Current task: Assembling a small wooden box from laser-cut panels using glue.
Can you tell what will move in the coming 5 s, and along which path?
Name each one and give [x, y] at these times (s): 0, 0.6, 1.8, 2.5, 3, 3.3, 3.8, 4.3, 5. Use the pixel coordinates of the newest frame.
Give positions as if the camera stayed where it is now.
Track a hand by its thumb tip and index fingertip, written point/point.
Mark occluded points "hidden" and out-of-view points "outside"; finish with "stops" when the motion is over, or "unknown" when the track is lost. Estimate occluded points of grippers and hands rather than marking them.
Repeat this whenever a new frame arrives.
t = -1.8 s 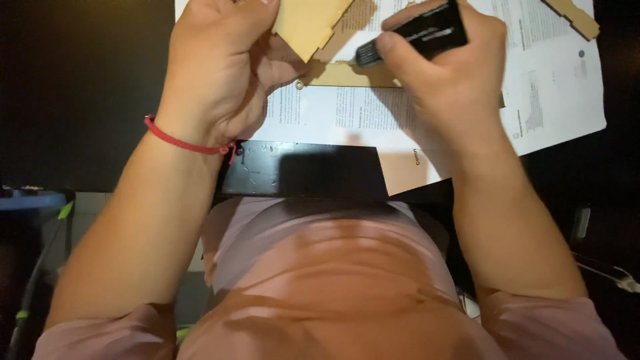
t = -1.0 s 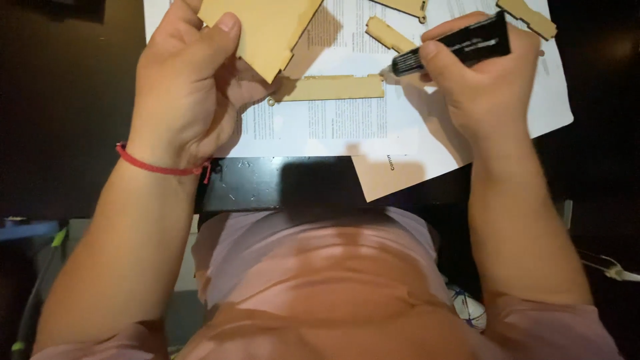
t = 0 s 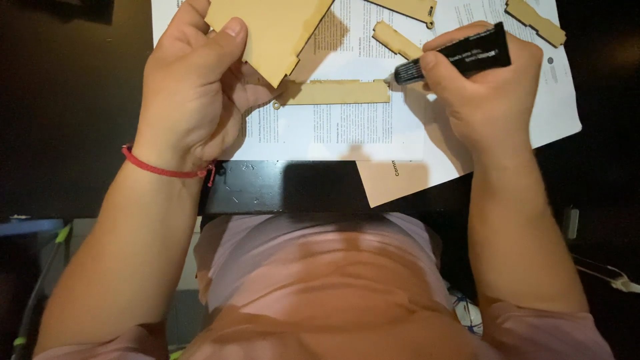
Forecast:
large rectangular wooden panel: [273, 26] [273, 25] [248, 13] [255, 20] [255, 22] [255, 23] [255, 25] outside outside
black glue tube: [455, 56] [455, 55] [336, 36] [327, 47] [329, 46] [330, 46] [411, 20] [610, 69] [524, 79]
left hand: [244, 25]/outside [244, 24]/outside [216, 20]/[219, 4] [222, 23]/outside [223, 25]/[221, 2] [222, 24]/[224, 1] [221, 23]/[222, 7] outside outside/[256, 11]
right hand: [426, 53]/[423, 51] [430, 53]/[428, 51] [311, 40]/[310, 40] [299, 50]/[306, 47] [300, 49]/[309, 47] [301, 48]/[308, 44] [386, 17]/[415, 1] outside [556, 92]/[560, 88]

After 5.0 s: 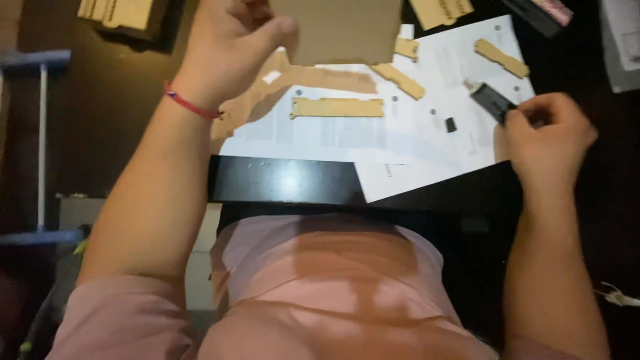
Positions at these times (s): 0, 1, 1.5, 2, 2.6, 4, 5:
large rectangular wooden panel: [340, 26] [354, 72] [351, 78] [350, 80] [348, 79] [353, 64] [380, 54]
left hand: [291, 29]/[279, 42] [308, 74]/[313, 60] [308, 79]/[316, 62] [308, 80]/[309, 75] [307, 81]/[308, 79] [299, 52]/[287, 58] [300, 51]/[304, 72]
right hand: [521, 112]/[523, 109] [390, 76]/[396, 71] [388, 84]/[393, 80] [390, 84]/[394, 83] [389, 86]/[394, 85] [399, 59]/[403, 54] [440, 82]/[429, 101]

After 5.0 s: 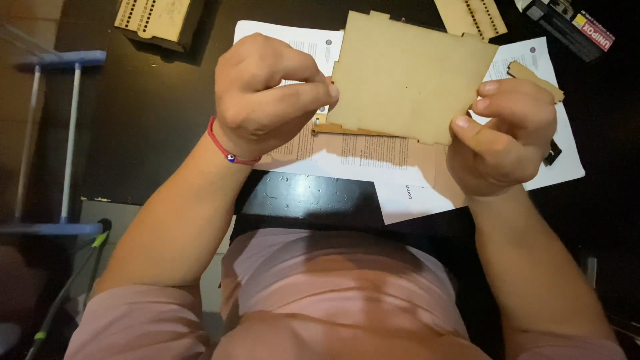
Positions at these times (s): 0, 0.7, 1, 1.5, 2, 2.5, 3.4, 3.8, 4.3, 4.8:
large rectangular wooden panel: [410, 78] [401, 79] [398, 79] [382, 88] [375, 98] stops
left hand: [329, 73]/[331, 94] [316, 68]/[332, 89] [327, 73]/[333, 89] [326, 88]/[327, 89] [323, 99]/[328, 99] [321, 99]/[326, 98] [319, 99]/[319, 101] [315, 99]/[321, 108] [314, 142]/[313, 114] [314, 129]/[308, 111]
right hand: [471, 108]/[458, 127] [474, 98]/[458, 113] [457, 96]/[456, 103] [427, 99]/[437, 79] [418, 103]/[427, 83] [415, 106]/[424, 84] [414, 104]/[420, 84] [414, 106]/[420, 85] stops

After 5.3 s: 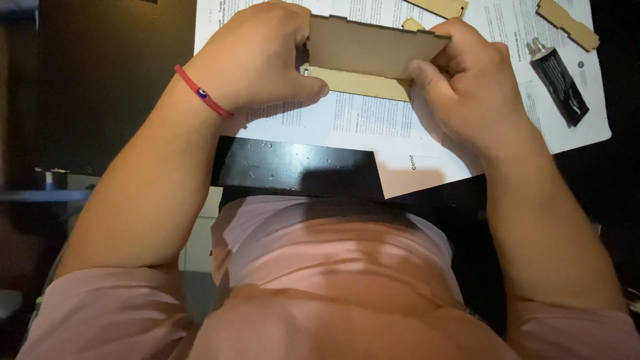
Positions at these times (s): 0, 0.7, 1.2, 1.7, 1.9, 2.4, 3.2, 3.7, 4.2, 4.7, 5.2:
left hand: [308, 86]/[289, 68] [311, 83]/[290, 63] [313, 87]/[292, 69] [361, 58]/[358, 63] [359, 58]/[334, 71] [362, 56]/[325, 71] [355, 59]/[316, 71] [356, 53]/[332, 71] [336, 10]/[303, 67] [335, 11]/[301, 62] [339, 9]/[296, 62]
right hand: [417, 69]/[413, 53] [415, 76]/[415, 77] [400, 110]/[416, 23] [401, 96]/[418, 3] [402, 92]/[415, 0] [401, 96]/outside [312, 193]/[339, 103] [310, 187]/[340, 101] stops

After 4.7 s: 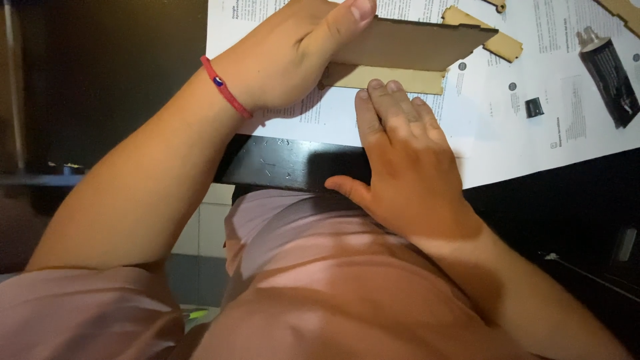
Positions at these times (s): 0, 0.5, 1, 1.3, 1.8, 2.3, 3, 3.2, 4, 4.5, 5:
left hand: outside/[323, 57] outside/[318, 57] outside/[325, 64] outside/[323, 67] outside/[323, 68] outside/[324, 61] outside/[331, 67] [368, 3]/[336, 69] outside/[331, 64] outside/[329, 62] outside/[325, 65]
right hand: [323, 186]/[362, 95] [327, 186]/[363, 94] [323, 185]/[362, 95] [325, 186]/[361, 96] [327, 185]/[363, 95] [346, 176]/[370, 102] [431, 102]/[455, 96] [432, 102]/[459, 94] [432, 101]/[456, 91] [432, 100]/[453, 90] [433, 101]/[458, 95]

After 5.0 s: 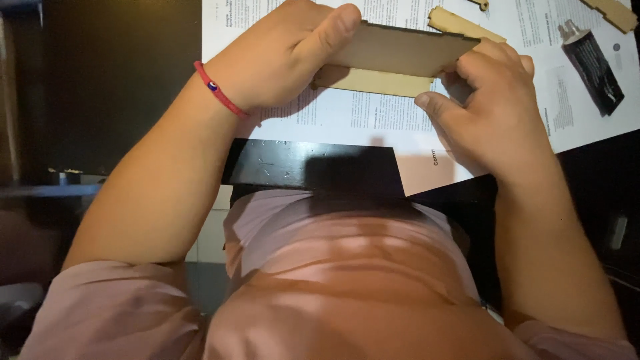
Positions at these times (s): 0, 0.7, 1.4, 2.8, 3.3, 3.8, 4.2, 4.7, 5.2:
large rectangular wooden panel: [400, 50] [395, 61] [389, 41] [374, 43] [373, 45] [367, 44] stops
left hand: [358, 7]/[320, 71] [345, 64]/[348, 73] [343, 48]/[323, 69] [410, 197]/[381, 94] [409, 195]/[380, 99] [409, 194]/[381, 98] [409, 193]/[379, 99] [408, 194]/[379, 103] [409, 195]/[382, 97]
right hand: [425, 100]/[448, 93] [427, 100]/[449, 96] [407, 53]/[422, 18] [396, 47]/[422, 55] [392, 47]/[417, 54] [396, 49]/[423, 61] [398, 47]/[425, 59] [405, 49]/[431, 56] [399, 51]/[430, 54]

